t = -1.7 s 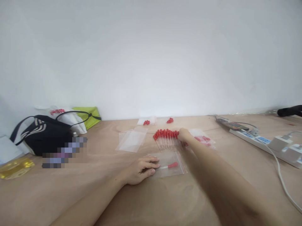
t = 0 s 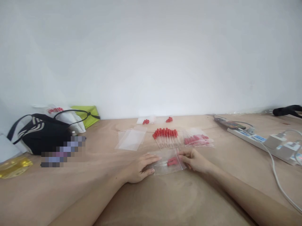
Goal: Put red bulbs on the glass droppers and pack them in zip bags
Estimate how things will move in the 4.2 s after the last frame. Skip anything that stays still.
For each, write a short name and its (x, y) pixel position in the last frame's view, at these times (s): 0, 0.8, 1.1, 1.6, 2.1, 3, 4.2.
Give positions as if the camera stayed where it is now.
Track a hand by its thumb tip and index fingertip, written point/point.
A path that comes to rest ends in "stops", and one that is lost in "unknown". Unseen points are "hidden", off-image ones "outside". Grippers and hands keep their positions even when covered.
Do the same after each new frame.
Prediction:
glass dropper with red bulb: hidden (177, 134) (189, 144) (188, 146) (179, 152) (167, 160) (167, 160)
right hand: (179, 155)/(177, 161) (177, 135)/(177, 130) (187, 140)/(191, 131) (187, 145)/(191, 145) (181, 151)/(185, 151) (178, 137)/(177, 136) (182, 148)/(184, 147)

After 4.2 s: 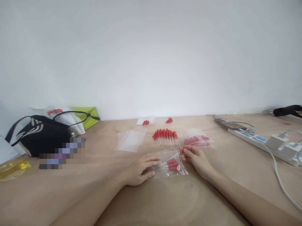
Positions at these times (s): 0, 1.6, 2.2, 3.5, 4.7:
clear zip bag: (167, 164) (166, 165) (167, 164) (166, 163) (191, 138)
glass dropper with red bulb: (178, 154) (167, 159) (167, 159) (167, 159) hidden
glass dropper with red bulb: hidden hidden (190, 149) (167, 157) hidden
left hand: (154, 175)/(162, 163) (154, 174)/(163, 167) (154, 173)/(163, 166) (154, 173)/(162, 162) (136, 150)/(134, 146)

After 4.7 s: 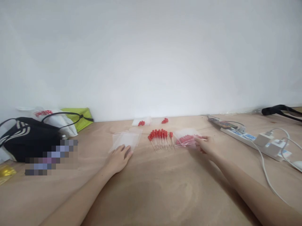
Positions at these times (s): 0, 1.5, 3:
clear zip bag: (124, 143) (143, 178) (158, 167)
left hand: (131, 152)/(130, 147) (162, 198)/(161, 174) (157, 179)/(161, 163)
right hand: (194, 137)/(197, 137) (185, 145)/(189, 145) (185, 144)/(190, 146)

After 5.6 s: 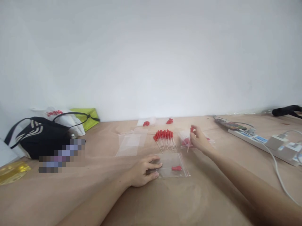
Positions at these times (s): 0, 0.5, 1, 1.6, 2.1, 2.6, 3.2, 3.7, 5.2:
glass dropper with red bulb: (190, 137) (188, 151) (181, 159) (172, 164) stops
glass dropper with red bulb: hidden hidden hidden hidden hidden (172, 138) (197, 147) (180, 158) (170, 161)
left hand: (158, 176)/(164, 166) (158, 176)/(163, 160) (159, 175)/(163, 158) (159, 176)/(164, 159) (159, 175)/(166, 165) (159, 176)/(165, 165) (158, 176)/(165, 163) (159, 175)/(164, 159) (159, 176)/(166, 164)
right hand: (190, 134)/(190, 127) (189, 149)/(192, 148) (185, 160)/(187, 159) (179, 162)/(177, 165) (181, 143)/(181, 142) (172, 139)/(173, 133) (195, 146)/(202, 139) (182, 158)/(185, 156) (172, 137)/(172, 133)

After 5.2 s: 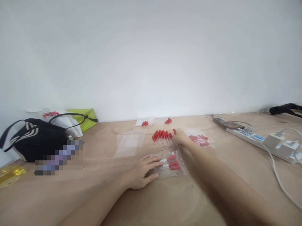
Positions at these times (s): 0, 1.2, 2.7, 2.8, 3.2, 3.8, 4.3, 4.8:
glass dropper with red bulb: (175, 135) (184, 154) (168, 159) stops
glass dropper with red bulb: hidden hidden hidden hidden (185, 134) (190, 150) (190, 152) (183, 155)
right hand: (171, 137)/(171, 133) (183, 154)/(189, 153) (175, 139)/(175, 136) unknown

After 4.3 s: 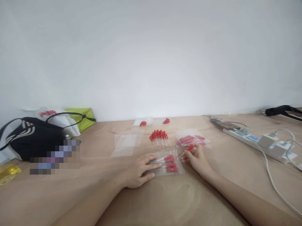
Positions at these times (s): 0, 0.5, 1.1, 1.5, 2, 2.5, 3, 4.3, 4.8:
clear zip bag: (164, 164) (165, 163) (164, 163) (164, 164) (165, 165) (163, 173) (138, 146) (130, 145) (130, 145)
clear zip bag: hidden hidden (124, 145) (124, 145) (124, 145) (124, 145) (111, 147) (153, 165) (159, 167)
glass dropper with red bulb: (167, 170) (167, 170) (167, 170) (167, 170) (167, 170) (165, 182) hidden hidden hidden
glass dropper with red bulb: (167, 168) (167, 168) (167, 168) (167, 168) (167, 168) (165, 177) hidden hidden hidden
glass dropper with red bulb: (165, 161) (165, 161) (165, 161) (165, 161) (165, 161) (165, 173) hidden hidden hidden
glass dropper with red bulb: (186, 152) (180, 155) (167, 160) (165, 161) (165, 161) (165, 168) hidden hidden hidden
glass dropper with red bulb: hidden hidden hidden hidden hidden hidden hidden (168, 141) (189, 155)
right hand: (184, 150)/(192, 148) (179, 155)/(186, 153) (175, 159)/(177, 160) (173, 157)/(178, 167) (170, 155)/(179, 162) (174, 167)/(175, 166) (145, 146)/(147, 145) (166, 141)/(165, 140) (186, 152)/(190, 142)

